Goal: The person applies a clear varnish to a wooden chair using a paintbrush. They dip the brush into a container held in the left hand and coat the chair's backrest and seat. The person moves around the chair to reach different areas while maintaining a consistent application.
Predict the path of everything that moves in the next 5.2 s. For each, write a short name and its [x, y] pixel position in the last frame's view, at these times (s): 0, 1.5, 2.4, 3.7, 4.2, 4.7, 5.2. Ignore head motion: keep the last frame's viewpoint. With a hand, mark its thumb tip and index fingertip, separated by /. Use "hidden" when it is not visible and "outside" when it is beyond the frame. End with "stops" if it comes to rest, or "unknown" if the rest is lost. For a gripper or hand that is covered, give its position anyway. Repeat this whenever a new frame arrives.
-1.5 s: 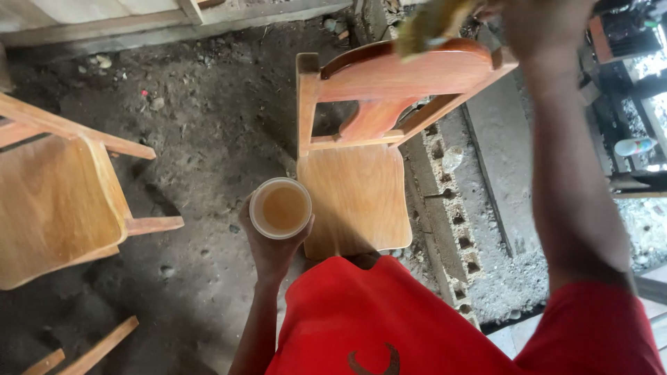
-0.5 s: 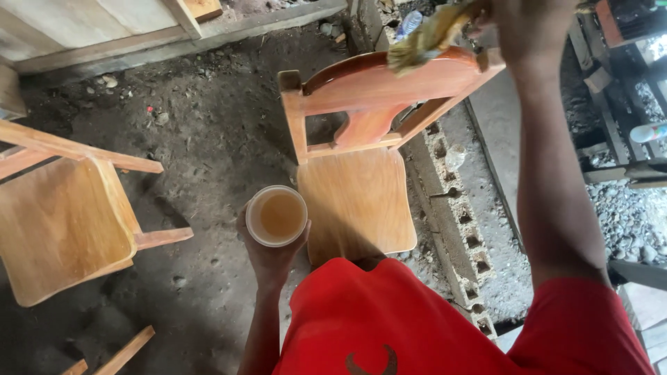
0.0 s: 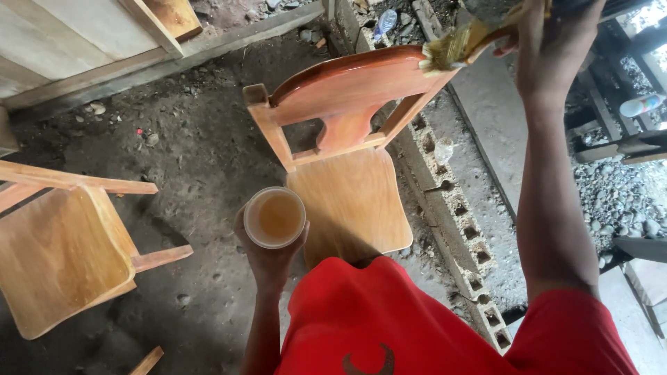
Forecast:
paintbrush with yellow handle: [479, 36] [378, 116] [315, 155] [318, 155] [454, 120] [340, 140] [454, 105]
white plastic varnish cup: [274, 218] [261, 228] [255, 233] [258, 226] [260, 225] [261, 231] [271, 237]
left hand: [307, 229]/[247, 206] [297, 235]/[235, 221] [289, 239]/[229, 223] [290, 233]/[229, 216] [293, 234]/[232, 215] [293, 239]/[234, 220] [302, 245]/[242, 231]
right hand: outside [392, 158]/[386, 158] [332, 190]/[324, 189] [336, 193]/[333, 189] [450, 150]/[446, 152] [347, 181]/[346, 179] [454, 140]/[452, 145]

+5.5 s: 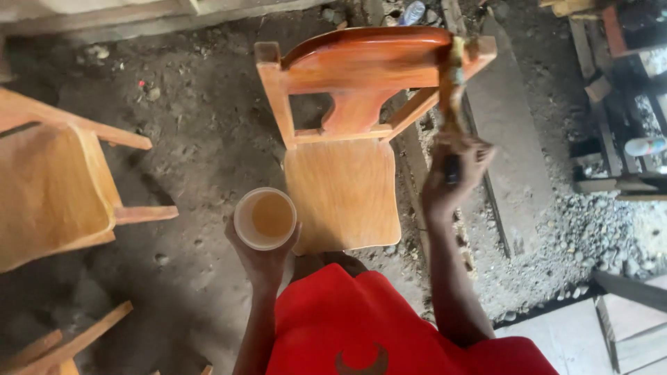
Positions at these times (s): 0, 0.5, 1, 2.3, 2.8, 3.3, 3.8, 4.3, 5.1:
paintbrush with yellow handle: [452, 104] [317, 108] [312, 124] [330, 130] [336, 129] [279, 139] [402, 128] [360, 122] [350, 91]
white plastic varnish cup: [265, 219] [230, 224] [171, 210] [214, 205] [203, 206] [198, 207] [199, 205] [209, 204] [199, 216]
left hand: [296, 231]/[237, 212] [265, 233]/[202, 217] [208, 222]/[142, 194] [247, 220]/[183, 190] [239, 220]/[171, 190] [233, 223]/[166, 191] [232, 221]/[164, 189] [244, 222]/[179, 191] [234, 234]/[171, 203]
right hand: [445, 143]/[439, 146] [338, 149]/[329, 148] [320, 160]/[314, 161] [326, 162]/[324, 167] [337, 163]/[331, 163] [288, 178]/[283, 176] [395, 155]/[394, 163] [359, 149]/[358, 162] [364, 116]/[366, 116]

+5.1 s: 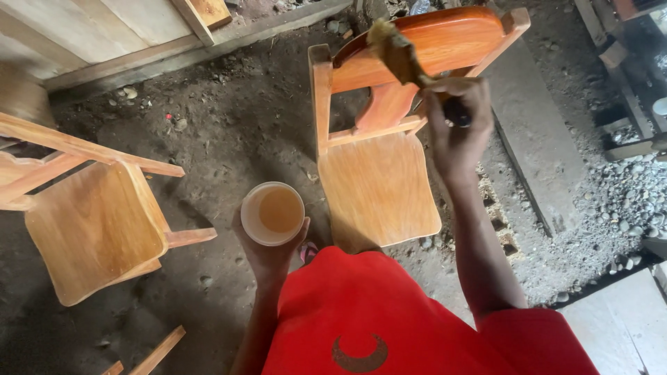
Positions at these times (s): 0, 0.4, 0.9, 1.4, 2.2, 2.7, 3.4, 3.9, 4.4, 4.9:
paintbrush with yellow handle: [413, 71] [450, 120] [403, 135] [432, 115] [432, 114] [424, 119] [409, 139] [415, 131] stops
white plastic varnish cup: [273, 214] [286, 209] [294, 205] [312, 188] [332, 182] [333, 184] [321, 188] [329, 185] [335, 183] [340, 179]
left hand: [306, 227]/[248, 204] [317, 222]/[261, 198] [322, 209]/[272, 193] [341, 197]/[291, 175] [362, 195]/[314, 166] [364, 197]/[313, 168] [348, 199]/[302, 171] [357, 198]/[311, 168] [362, 199]/[318, 166] [366, 195]/[322, 161]
right hand: [427, 93]/[431, 91] [480, 143]/[479, 146] [421, 155]/[422, 157] [452, 144]/[451, 141] [459, 122]/[459, 125] [445, 141]/[441, 137] [434, 148]/[433, 150] [432, 131]/[436, 132] [439, 133]/[439, 134] [436, 135]/[436, 136]

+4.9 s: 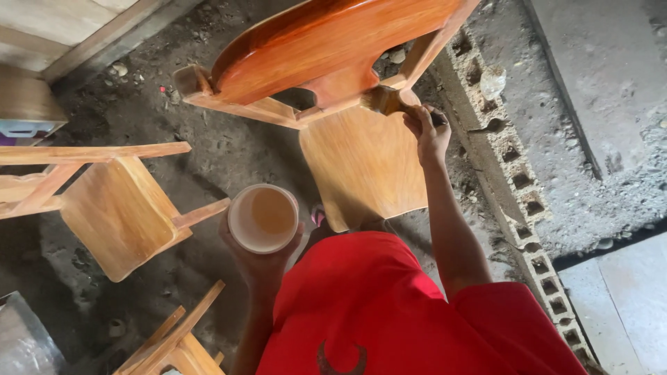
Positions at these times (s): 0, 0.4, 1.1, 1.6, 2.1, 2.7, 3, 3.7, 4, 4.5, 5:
paintbrush with yellow handle: [394, 103] [407, 94] [415, 103] [411, 85] [390, 111] [348, 133] [330, 127] [313, 150] [298, 139] [299, 125] [311, 140]
white plastic varnish cup: [263, 219] [276, 210] [275, 216] [277, 213] [263, 222] [179, 218] [169, 218] [154, 208] [149, 207] [136, 211] [132, 217]
left hand: [301, 227]/[234, 206] [312, 223]/[247, 199] [312, 224]/[246, 203] [323, 224]/[254, 200] [300, 228]/[241, 209] [214, 237]/[152, 198] [204, 238]/[141, 196] [182, 230]/[125, 185] [177, 228]/[121, 182] [171, 233]/[109, 188] [167, 235]/[102, 194]
right hand: [421, 106]/[424, 104] [443, 98]/[442, 95] [442, 103]/[440, 105] [457, 102]/[451, 100] [419, 134]/[420, 134] [361, 162]/[364, 157] [340, 167]/[348, 158] [306, 181]/[309, 180] [288, 167]/[302, 158] [286, 155]/[299, 152] [298, 154]/[304, 155]

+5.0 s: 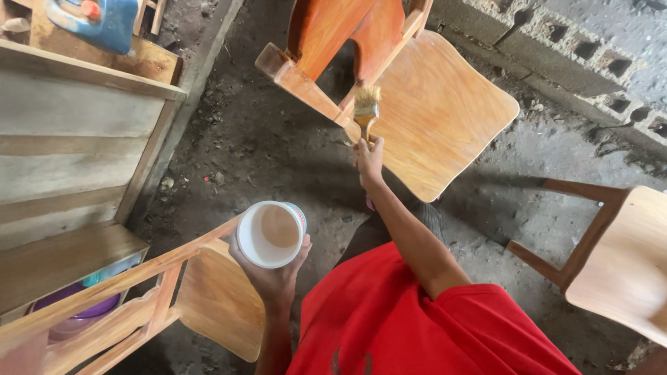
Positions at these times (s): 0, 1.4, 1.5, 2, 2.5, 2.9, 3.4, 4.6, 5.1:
paintbrush with yellow handle: [366, 117] [374, 110] [371, 110] [359, 118] [364, 108] [370, 86] [365, 74] [415, 54] [415, 71]
white plastic varnish cup: [271, 234] [275, 226] [276, 227] [280, 224] [285, 222] [290, 219] [289, 219] [291, 222] [314, 207]
left hand: [307, 239]/[238, 224] [313, 238]/[244, 217] [313, 238]/[243, 218] [320, 234]/[253, 212] [324, 233]/[259, 211] [327, 230]/[263, 205] [324, 231]/[258, 206] [327, 231]/[259, 209] [346, 213]/[282, 200]
right hand: [361, 137]/[366, 136] [368, 132]/[370, 132] [366, 131]/[368, 131] [359, 136]/[361, 138] [364, 128]/[366, 128] [373, 116]/[374, 111] [369, 120]/[376, 103] [428, 88]/[430, 78] [426, 87]/[427, 83]

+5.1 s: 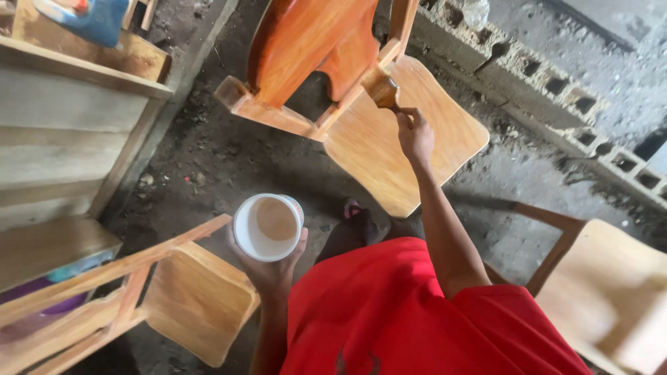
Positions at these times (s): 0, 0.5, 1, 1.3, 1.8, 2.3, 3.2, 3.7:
paintbrush with yellow handle: [387, 97] [372, 83] [387, 91] [389, 75] [391, 59] [392, 87] [414, 66] [377, 109]
white plastic varnish cup: [268, 227] [335, 210] [338, 216] [338, 213] [339, 201] [337, 207] [337, 209] [333, 220]
left hand: [301, 234]/[236, 219] [365, 215]/[304, 204] [371, 216]/[307, 215] [375, 209]/[307, 213] [376, 198]/[306, 201] [371, 204]/[308, 205] [372, 204]/[304, 203] [369, 218]/[301, 214]
right hand: [396, 113]/[397, 109] [396, 106]/[389, 99] [405, 104]/[402, 101] [405, 89]/[404, 88] [419, 87]/[409, 82] [409, 101]/[408, 100] [432, 92]/[426, 88] [393, 123]/[392, 120]

